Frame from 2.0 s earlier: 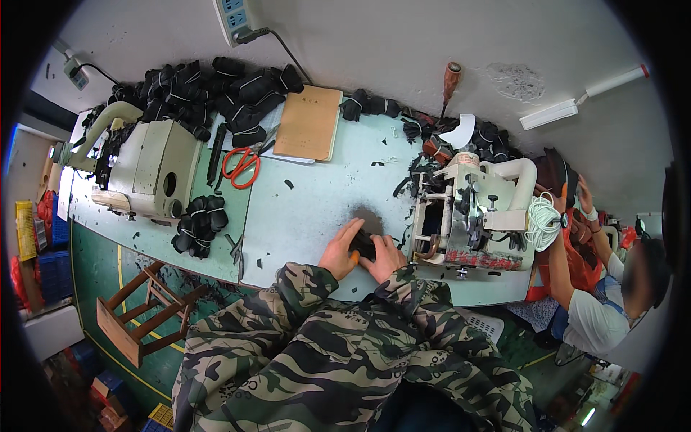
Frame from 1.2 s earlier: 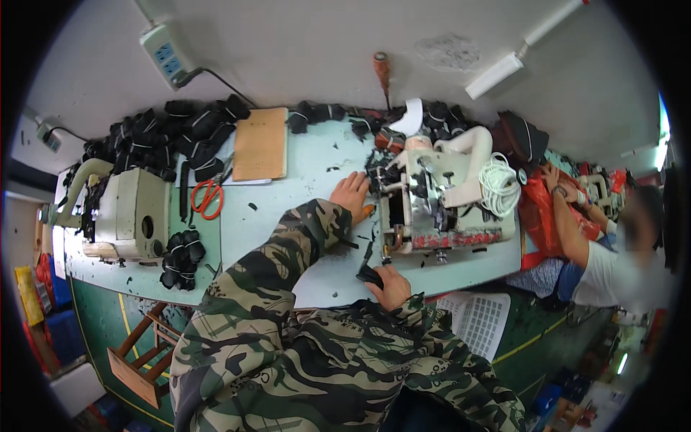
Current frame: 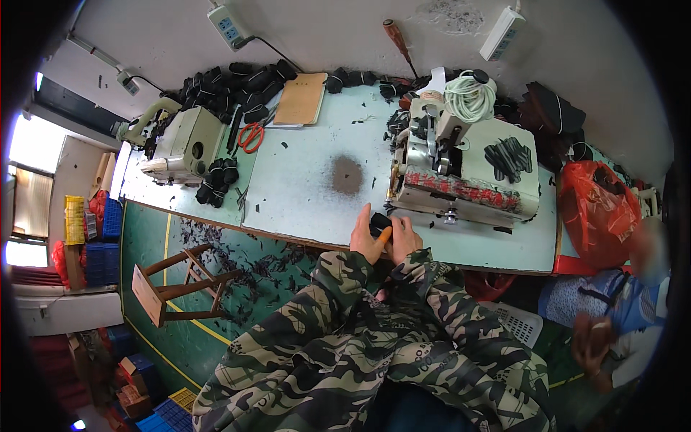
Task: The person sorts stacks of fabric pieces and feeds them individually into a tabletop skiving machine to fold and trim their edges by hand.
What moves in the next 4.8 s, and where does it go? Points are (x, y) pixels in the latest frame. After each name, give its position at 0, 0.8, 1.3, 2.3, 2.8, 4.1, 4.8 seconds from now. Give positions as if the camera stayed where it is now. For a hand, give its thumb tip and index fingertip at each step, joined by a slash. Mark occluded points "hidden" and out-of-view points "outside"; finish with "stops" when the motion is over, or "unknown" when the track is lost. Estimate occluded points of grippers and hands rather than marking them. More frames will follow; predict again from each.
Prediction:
small stack of black fabric pieces: (380, 225) (391, 216) (382, 187) (429, 184) (434, 186) (430, 174) (429, 177)
left hand: (386, 230)/(368, 204) (389, 229)/(387, 220) (375, 199)/(375, 185) (415, 194)/(419, 180) (424, 176)/(429, 178) (416, 156)/(417, 163) (413, 158)/(418, 163)
right hand: (389, 239)/(392, 221) (387, 221)/(397, 200) (380, 188)/(396, 170) (433, 182)/(434, 172) (436, 185)/(432, 183) (455, 178)/(454, 173) (455, 177)/(454, 169)

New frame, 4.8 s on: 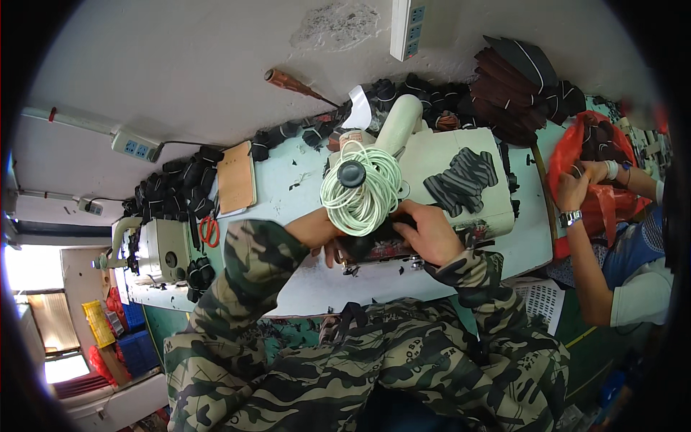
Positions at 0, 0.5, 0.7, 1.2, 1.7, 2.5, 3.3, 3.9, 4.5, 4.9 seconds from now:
small stack of black fabric pieces: (373, 237) (381, 236) (383, 234) (386, 237) (393, 235) (405, 239) (417, 218) (431, 221) (435, 197) (412, 253)
left hand: (348, 224)/(358, 221) (349, 222)/(359, 218) (347, 224)/(359, 221) (352, 218)/(359, 216) (358, 224)/(365, 222) (343, 227)/(349, 229) (399, 276)/(400, 261) (419, 233)/(414, 191) (432, 231)/(400, 193) (415, 260)/(413, 248)
right hand: (401, 227)/(399, 216) (402, 236)/(402, 228) (405, 226)/(404, 217) (405, 237)/(403, 226) (404, 236)/(402, 223) (413, 238)/(411, 227) (424, 230)/(428, 209) (435, 234)/(439, 211) (435, 217)/(446, 201) (422, 264)/(430, 232)

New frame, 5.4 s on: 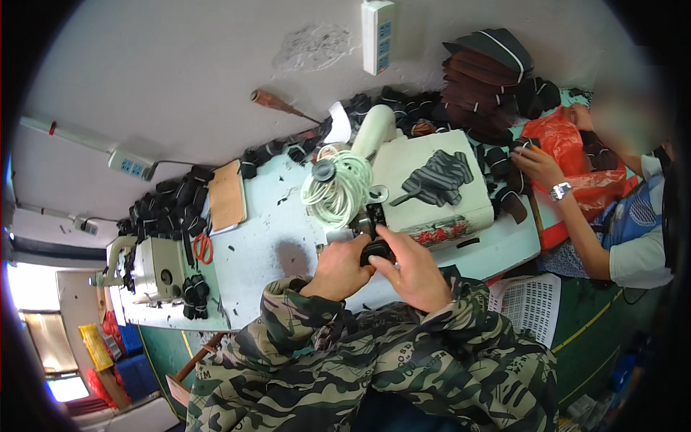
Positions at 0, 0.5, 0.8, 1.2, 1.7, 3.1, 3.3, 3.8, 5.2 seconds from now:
small stack of black fabric pieces: (375, 252) (364, 254) (361, 254) (345, 260) (341, 246) (359, 246) (362, 242) (368, 243) (384, 237)
left hand: (374, 262)/(370, 242) (340, 242)/(364, 239) (345, 247)/(362, 245) (333, 243)/(348, 250) (328, 229)/(339, 239) (334, 231)/(347, 234) (323, 235)/(333, 239) (334, 232)/(342, 235) (320, 232)/(334, 231)
right hand: (373, 264)/(383, 227) (376, 248)/(372, 244) (369, 251)/(368, 246) (361, 247)/(363, 250) (380, 235)/(380, 223) (379, 242)/(375, 230) (388, 238)/(387, 228) (383, 241)/(381, 229) (391, 242)/(388, 227)

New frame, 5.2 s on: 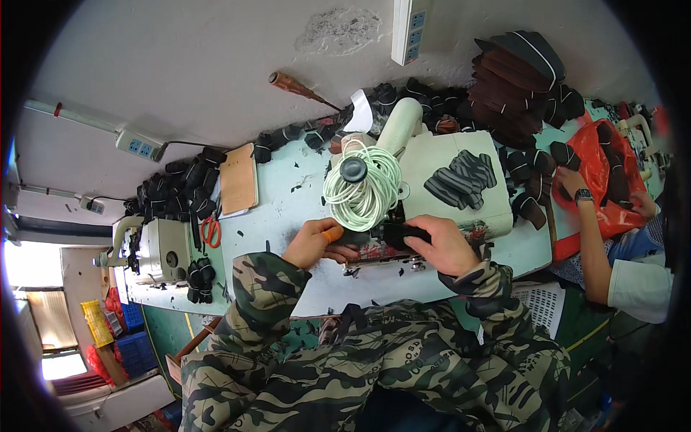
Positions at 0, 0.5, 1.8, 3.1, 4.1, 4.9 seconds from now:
small stack of black fabric pieces: (402, 234) (385, 231) (438, 204) hidden hidden hidden
large stack of dark fabric pieces: (461, 179) (461, 179) (461, 179) (448, 170) (475, 188) (363, 306)
left hand: (336, 224)/(350, 224) (342, 228)/(349, 228) (431, 236)/(419, 210) (434, 238)/(418, 201) (446, 191)/(446, 178) (372, 302)/(380, 270)
right hand: (409, 241)/(407, 224) (397, 238)/(398, 217) (439, 220)/(446, 191) (466, 187)/(472, 178) (465, 194)/(459, 190) (355, 317)/(351, 300)

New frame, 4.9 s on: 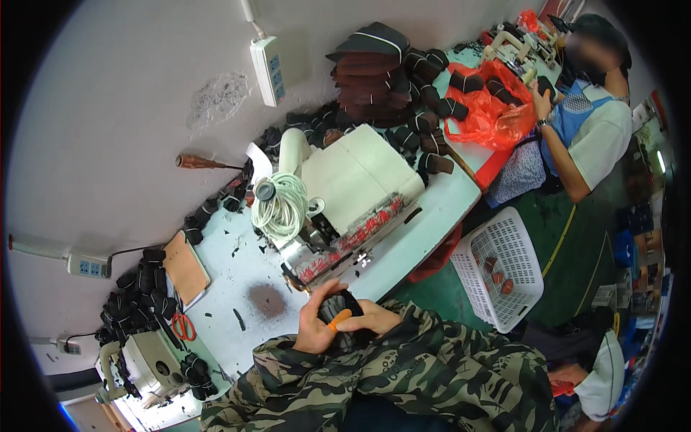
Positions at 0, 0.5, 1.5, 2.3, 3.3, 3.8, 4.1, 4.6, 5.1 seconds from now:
large stack of dark fabric pieces: (341, 314) (346, 333) (342, 308) (335, 318) (338, 307) (336, 307) (332, 312) (335, 320) (336, 306)
left hand: (346, 307)/(337, 279) (342, 316)/(347, 296) (357, 326)/(337, 274) (348, 310)/(337, 300) (346, 323)/(336, 275) (351, 327)/(344, 277) (356, 314)/(331, 283) (348, 313)/(335, 303) (348, 305)/(337, 286)
right hand: (340, 327)/(329, 317) (335, 338)/(327, 327) (333, 314)/(322, 300) (344, 346)/(339, 334) (337, 314)/(320, 294) (349, 314)/(326, 288) (333, 330)/(324, 297) (350, 344)/(339, 328) (344, 335)/(332, 314)

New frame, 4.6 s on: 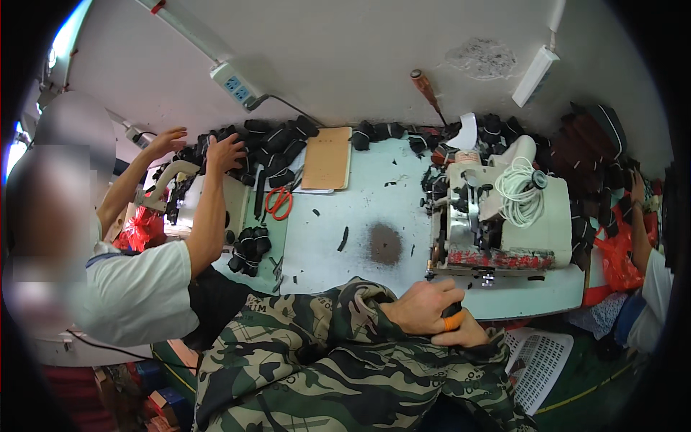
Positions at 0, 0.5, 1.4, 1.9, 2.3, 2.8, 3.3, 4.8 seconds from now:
large stack of dark fabric pieces: (451, 311) (462, 301) (481, 282) (470, 297) (468, 327) (492, 354) (510, 373) hidden
thin white elastic band: hidden hidden hidden (457, 284) (476, 315) (492, 343) (503, 362) hidden
left hand: (460, 312)/(457, 297) (469, 307)/(474, 286) (390, 201)/(387, 201) (454, 281)/(463, 277) (502, 319)/(499, 328) (503, 347)/(501, 343) (510, 351)/(506, 354) unknown
right hand: (432, 337)/(433, 317) (430, 326)/(433, 301) (459, 290)/(461, 276) (451, 313)/(450, 301) (471, 322)/(481, 315) (487, 354)/(488, 345) (501, 382)/(502, 373) (479, 321)/(476, 317)

